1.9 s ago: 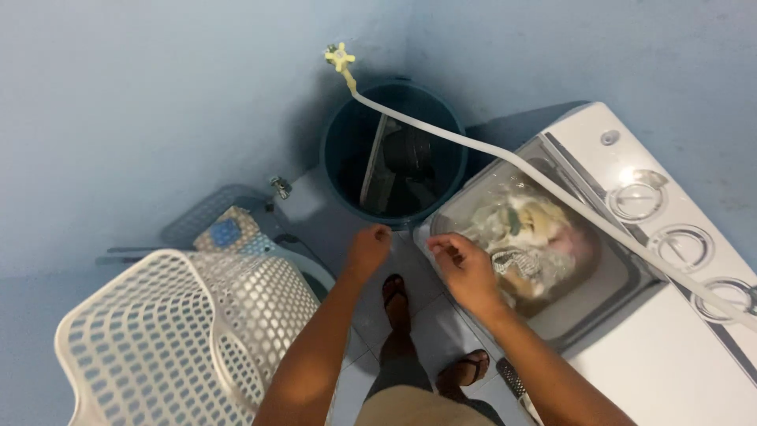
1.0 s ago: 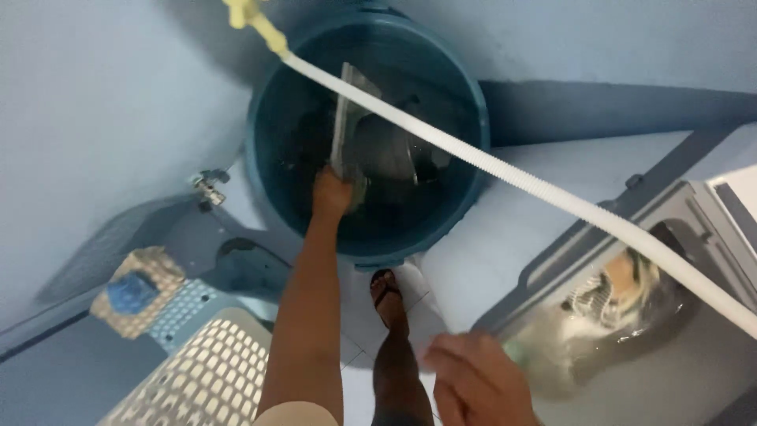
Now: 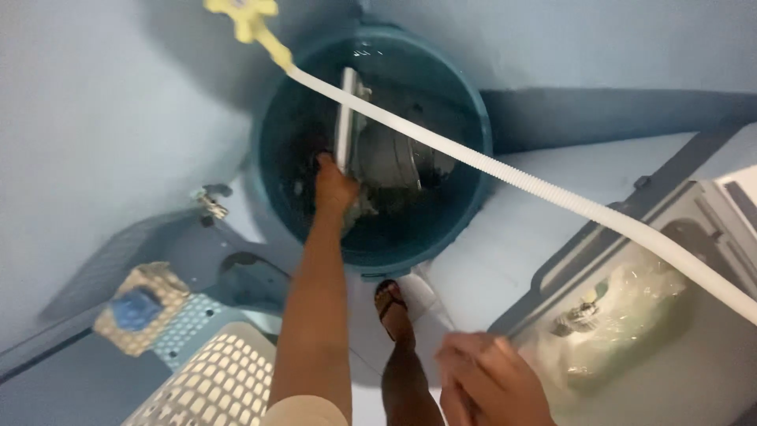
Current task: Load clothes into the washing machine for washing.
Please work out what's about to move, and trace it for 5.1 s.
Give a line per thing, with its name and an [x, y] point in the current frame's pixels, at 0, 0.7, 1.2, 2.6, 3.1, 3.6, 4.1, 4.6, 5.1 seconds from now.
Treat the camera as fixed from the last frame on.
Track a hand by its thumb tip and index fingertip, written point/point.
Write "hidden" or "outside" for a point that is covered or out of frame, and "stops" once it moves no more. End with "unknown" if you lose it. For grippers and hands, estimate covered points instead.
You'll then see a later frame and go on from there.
white washing machine lid: [348, 142] [322, 203] [328, 278] outside outside outside outside outside outside
left hand: [349, 179]/[325, 155] [322, 199]/[311, 204] [342, 263]/[336, 258] outside outside outside outside outside outside
right hand: [447, 370]/[447, 361] outside outside outside outside outside outside outside outside

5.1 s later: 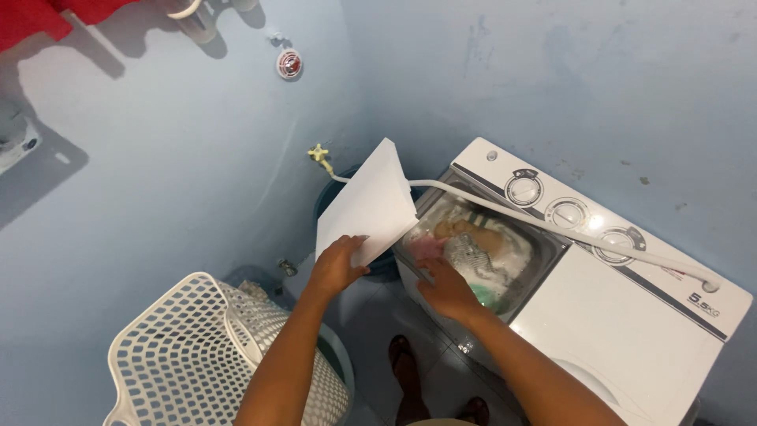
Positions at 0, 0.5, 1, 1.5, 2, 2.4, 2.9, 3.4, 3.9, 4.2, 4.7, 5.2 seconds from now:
white washing machine lid: [368, 211] [365, 209] [375, 210] [420, 247] [444, 283] [453, 271] [455, 267] [451, 266] [444, 262] [443, 263] [447, 269] [448, 268]
left hand: [369, 272]/[363, 238] [363, 273]/[357, 239] [368, 274]/[371, 238] [393, 306]/[409, 279] [407, 329]/[428, 315] [415, 310]/[431, 305] [422, 299]/[432, 297] [417, 302]/[425, 294] [418, 301]/[417, 294] [419, 303]/[416, 297] [420, 310]/[417, 304] [425, 306]/[422, 300]
right hand: [419, 284]/[419, 264] [415, 282]/[414, 264] [435, 285]/[434, 267] [518, 298]/[514, 290] [529, 312]/[524, 307] [507, 316]/[503, 308] [476, 302]/[478, 297] [462, 208]/[463, 209] [465, 199]/[465, 193] [465, 199]/[464, 198] [461, 186]/[465, 188] [460, 189]/[465, 188]

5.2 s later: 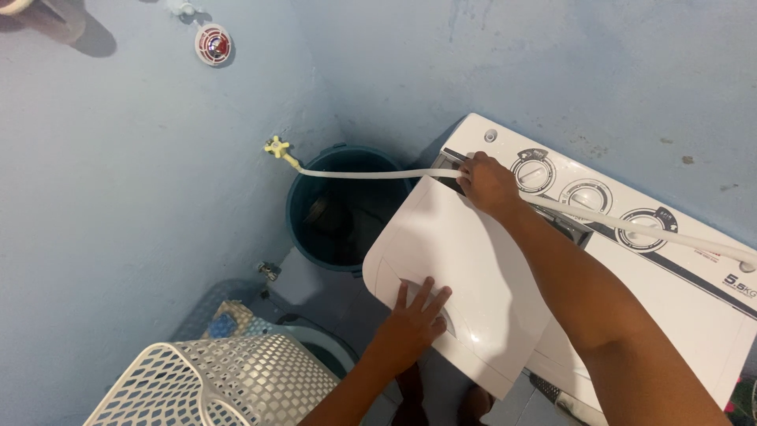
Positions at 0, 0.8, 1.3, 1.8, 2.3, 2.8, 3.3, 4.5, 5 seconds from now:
white washing machine lid: [459, 280] [465, 264] [467, 256] [474, 255] [487, 258] [487, 258] [483, 249] [491, 259] [491, 259]
left hand: [440, 331]/[435, 323] [445, 317]/[445, 306] [450, 307]/[447, 303] [440, 307]/[443, 303] [448, 298]/[457, 295] [447, 295]/[459, 292] [438, 291]/[458, 285] [449, 326]/[451, 288] [457, 345]/[468, 309]
right hand: [458, 180]/[464, 176] [459, 169]/[463, 160] [458, 179]/[464, 172] [482, 277]/[480, 264] [546, 365]/[542, 344] [552, 376]/[550, 357] [560, 388]/[557, 371] [631, 377]/[608, 366] outside

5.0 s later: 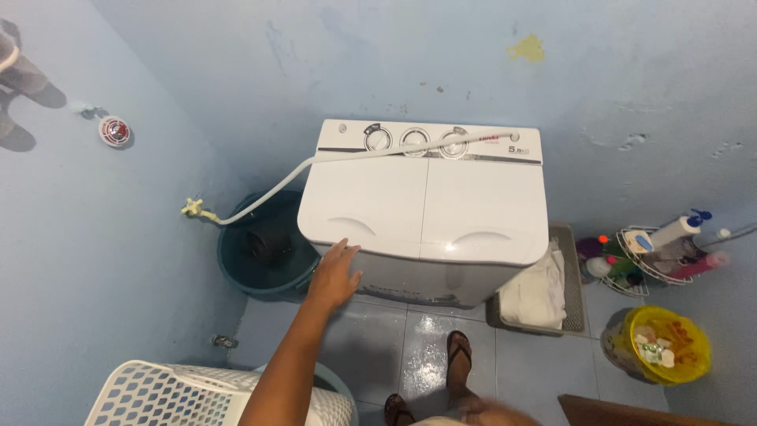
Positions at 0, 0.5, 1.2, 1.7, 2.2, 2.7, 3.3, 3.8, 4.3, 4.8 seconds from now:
left hand: [359, 274]/[357, 247] [364, 277]/[361, 248] [392, 285]/[372, 258] [400, 270]/[377, 244] [403, 273]/[383, 240] [407, 266]/[385, 236] [412, 281]/[384, 246] [420, 284]/[391, 248] stops
right hand: [477, 383]/[469, 373] [504, 326]/[502, 318] [522, 244]/[522, 223] [473, 253]/[477, 225] [445, 258]/[454, 225] [440, 256]/[450, 222] [444, 268]/[456, 231] stops

